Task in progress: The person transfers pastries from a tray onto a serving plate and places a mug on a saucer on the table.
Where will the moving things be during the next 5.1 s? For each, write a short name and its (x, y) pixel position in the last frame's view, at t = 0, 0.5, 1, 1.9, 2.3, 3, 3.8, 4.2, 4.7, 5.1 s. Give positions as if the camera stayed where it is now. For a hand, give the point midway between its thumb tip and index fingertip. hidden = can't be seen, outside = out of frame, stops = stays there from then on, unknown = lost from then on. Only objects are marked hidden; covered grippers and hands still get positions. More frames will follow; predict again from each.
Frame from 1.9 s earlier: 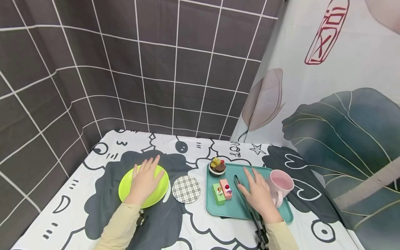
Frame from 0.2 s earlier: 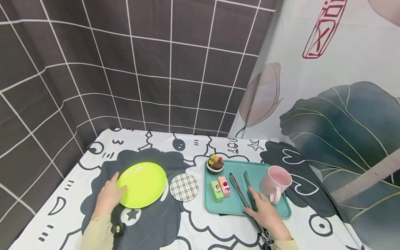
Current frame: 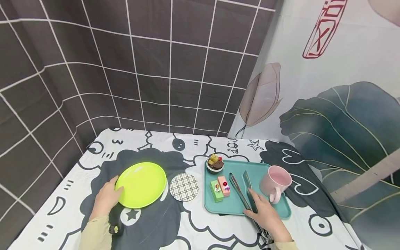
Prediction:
metal tongs with black grips: (249, 199) (248, 198) (251, 195) (249, 208) (247, 209) (246, 207) (251, 204) (252, 202) (246, 197) (239, 195)
pink cake slice: (224, 186) (224, 186) (224, 186) (224, 186) (223, 183) (223, 182) (229, 177) (230, 174) (224, 170) (216, 168)
right hand: (249, 201) (252, 198) (256, 198) (256, 216) (254, 218) (251, 217) (258, 211) (259, 209) (253, 206) (246, 202)

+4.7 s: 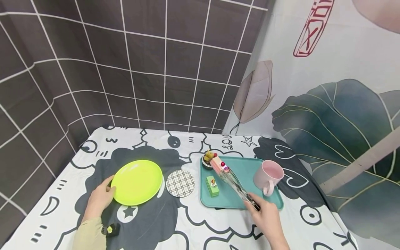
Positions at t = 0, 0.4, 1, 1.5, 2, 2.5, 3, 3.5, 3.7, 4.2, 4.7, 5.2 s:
metal tongs with black grips: (241, 191) (236, 189) (226, 186) (215, 185) (206, 185) (196, 186) (190, 186) (181, 185) (178, 186) (171, 188) (168, 190) (165, 193)
pink cake slice: (219, 166) (212, 163) (202, 162) (190, 162) (180, 164) (169, 167) (162, 165) (152, 167) (149, 170) (143, 174) (139, 178) (138, 184)
right hand: (249, 199) (242, 195) (233, 193) (222, 192) (214, 192) (205, 193) (199, 191) (191, 190) (188, 191) (180, 193) (176, 194) (173, 198)

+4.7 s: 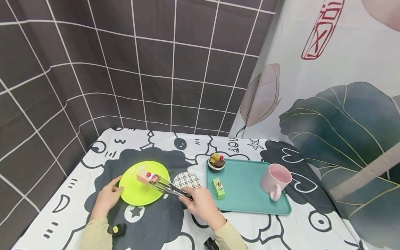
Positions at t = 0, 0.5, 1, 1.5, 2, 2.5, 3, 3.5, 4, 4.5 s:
metal tongs with black grips: (174, 191) (171, 194) (169, 196) (168, 197) (167, 199) (171, 198) (176, 197) (187, 194) (202, 190) (223, 190)
pink cake slice: (146, 178) (145, 185) (142, 188) stops
right hand: (182, 196) (179, 200) (177, 203) (176, 205) (176, 208) (180, 206) (185, 203) (194, 199) (209, 194) (227, 195)

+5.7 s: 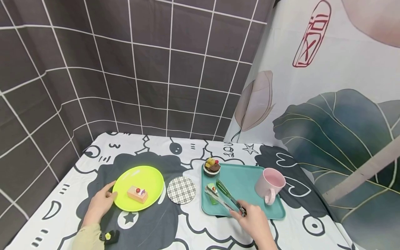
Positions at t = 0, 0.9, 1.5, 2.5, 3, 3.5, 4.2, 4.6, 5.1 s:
metal tongs with black grips: (229, 203) (230, 205) (230, 196) (221, 193) (215, 191) (210, 190) (204, 189) (200, 188) (194, 188)
green cake slice: (212, 193) (213, 191) (212, 177) (202, 175) (197, 173) (190, 173) (184, 172) (180, 172) (174, 172)
right hand: (235, 209) (237, 212) (237, 203) (227, 200) (222, 198) (217, 197) (212, 195) (208, 194) (202, 194)

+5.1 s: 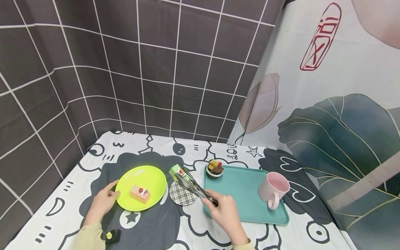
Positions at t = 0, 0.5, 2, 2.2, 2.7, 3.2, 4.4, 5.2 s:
metal tongs with black grips: (197, 190) (191, 190) (185, 187) (182, 185) (169, 180) (162, 183) (171, 187) (176, 183)
green cake slice: (177, 174) (171, 174) (165, 185) (162, 183) (150, 179) (145, 181) (151, 180) (151, 180)
right hand: (205, 196) (199, 196) (192, 191) (190, 190) (177, 184) (169, 187) (179, 192) (183, 189)

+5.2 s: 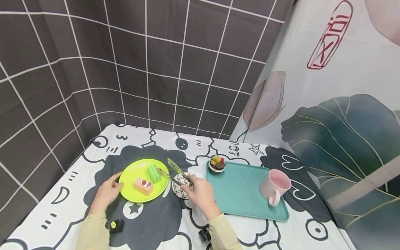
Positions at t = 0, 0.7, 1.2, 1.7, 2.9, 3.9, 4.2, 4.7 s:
metal tongs with black grips: (179, 177) (173, 180) (169, 182) (174, 183) (219, 175) (226, 180) stops
right hand: (186, 183) (179, 187) (177, 190) (182, 190) (227, 181) (234, 185) (229, 186) (231, 187)

